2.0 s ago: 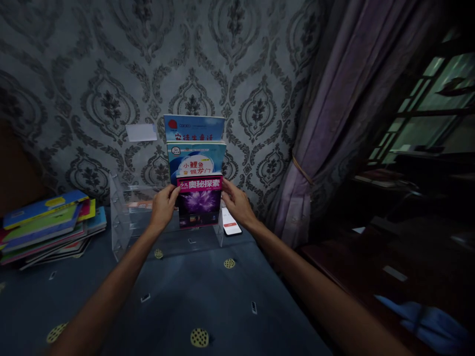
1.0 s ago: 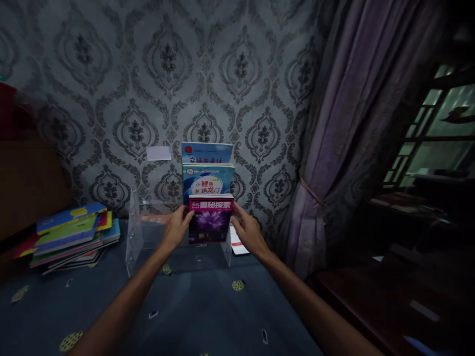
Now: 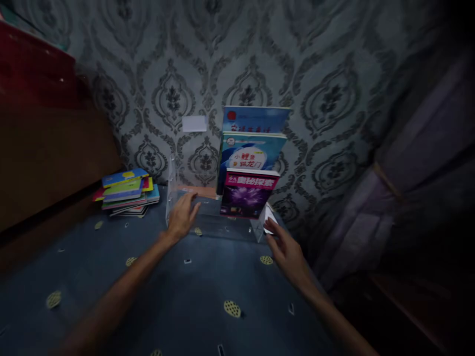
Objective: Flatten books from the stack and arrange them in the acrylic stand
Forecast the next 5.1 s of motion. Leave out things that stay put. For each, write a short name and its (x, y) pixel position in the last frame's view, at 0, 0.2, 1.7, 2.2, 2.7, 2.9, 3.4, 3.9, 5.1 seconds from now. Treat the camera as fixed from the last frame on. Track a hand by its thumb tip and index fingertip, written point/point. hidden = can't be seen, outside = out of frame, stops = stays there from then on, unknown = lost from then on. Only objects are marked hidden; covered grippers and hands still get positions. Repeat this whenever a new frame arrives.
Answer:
blue book with yellow heart: (125, 177) (125, 177) hidden (128, 175) (124, 184) (124, 185) (124, 178) (139, 250) (147, 272)
left hand: (198, 202)/(199, 194) (160, 200)/(162, 197) unknown
right hand: (266, 233)/(265, 217) (257, 258)/(254, 244) (251, 264)/(246, 257) (250, 265)/(245, 259) (249, 265)/(243, 260) (249, 265)/(242, 261) (249, 267)/(241, 262) (248, 270)/(241, 264) (248, 272)/(238, 264)

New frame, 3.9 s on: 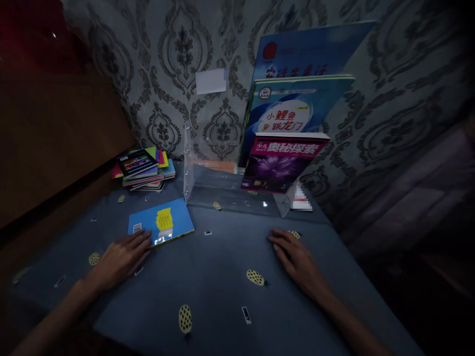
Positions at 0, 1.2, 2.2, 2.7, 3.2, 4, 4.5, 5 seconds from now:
blue book with yellow heart: (162, 222) (174, 244) (277, 260) (263, 255) (261, 255) (262, 254) (267, 257) (269, 256)
left hand: (144, 249)/(150, 242) (148, 255)/(155, 234) (234, 219)/(235, 218) (232, 220)/(234, 221) (230, 219)/(234, 219) (232, 221)/(238, 221) (250, 229)/(261, 226) (252, 227)/(266, 224)
right hand: (275, 246)/(266, 239) (275, 247)/(263, 239) (283, 246)/(270, 237) (273, 245)/(264, 236) (238, 231)/(231, 219) (270, 234)/(261, 222) (275, 231)/(264, 216) (277, 227)/(266, 214)

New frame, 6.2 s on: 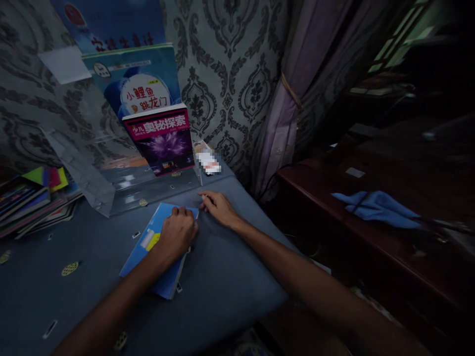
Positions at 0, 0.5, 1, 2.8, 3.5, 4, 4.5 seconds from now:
blue book with yellow heart: (161, 245) (162, 245) (165, 247) (170, 224) stops
left hand: (193, 219)/(189, 220) (192, 217)/(189, 220) (197, 245)/(194, 221) (188, 266)/(201, 251) (200, 254)/(191, 212) (198, 250)/(191, 219) (197, 249)/(191, 234)
right hand: (201, 197)/(194, 193) (201, 195)/(191, 191) (195, 203)/(189, 202) (185, 201)/(178, 195) (184, 201)/(176, 196) (190, 215)/(180, 209) (195, 233)/(184, 224)

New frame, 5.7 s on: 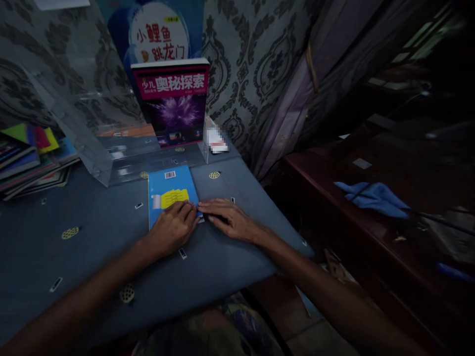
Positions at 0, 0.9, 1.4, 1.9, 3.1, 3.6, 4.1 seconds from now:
left hand: (198, 218)/(198, 210) (200, 220)/(198, 210) (200, 246)/(199, 223) (176, 253)/(179, 230) (159, 259)/(165, 234) (173, 251)/(181, 226) (192, 187)/(196, 179)
right hand: (209, 218)/(195, 210) (214, 219)/(199, 222) (216, 218)/(199, 220) (218, 219)/(196, 221) (191, 253)/(179, 226) (199, 250)/(185, 227) (201, 250)/(187, 225)

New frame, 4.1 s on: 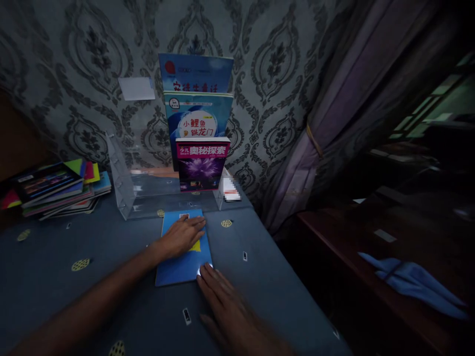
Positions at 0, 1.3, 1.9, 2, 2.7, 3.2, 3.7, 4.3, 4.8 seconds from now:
blue book with yellow heart: (184, 246) (187, 244) (185, 244) (186, 243) (184, 253) (188, 292) (193, 339) (200, 295) (193, 242)
left hand: (204, 233)/(208, 224) (169, 229)/(174, 217) (169, 229)/(174, 217) (170, 231)/(174, 217) (169, 273)/(175, 238) outside/(172, 287) outside/(172, 336) (149, 294)/(173, 282) (155, 232)/(171, 239)
right hand: (206, 314)/(194, 277) (186, 227)/(188, 214) (190, 239)/(192, 221) (190, 244)/(192, 224) (194, 276)/(192, 244) (205, 331)/(198, 280) outside/(207, 339) (212, 305)/(201, 270) (202, 258)/(203, 265)

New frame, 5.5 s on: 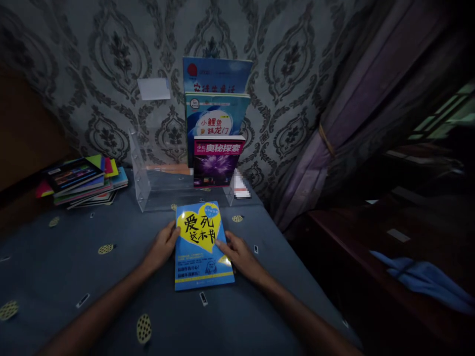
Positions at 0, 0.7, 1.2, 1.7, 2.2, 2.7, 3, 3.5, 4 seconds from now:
left hand: (184, 228)/(185, 223) (185, 228)/(188, 219) (188, 227)/(192, 218) (195, 228)/(200, 217) (205, 227)/(211, 217) (213, 224)/(218, 216) (212, 224)/(218, 216) (215, 227)/(222, 220) (216, 228)/(223, 222)
right hand: (212, 242)/(218, 246) (210, 240)/(208, 229) unknown

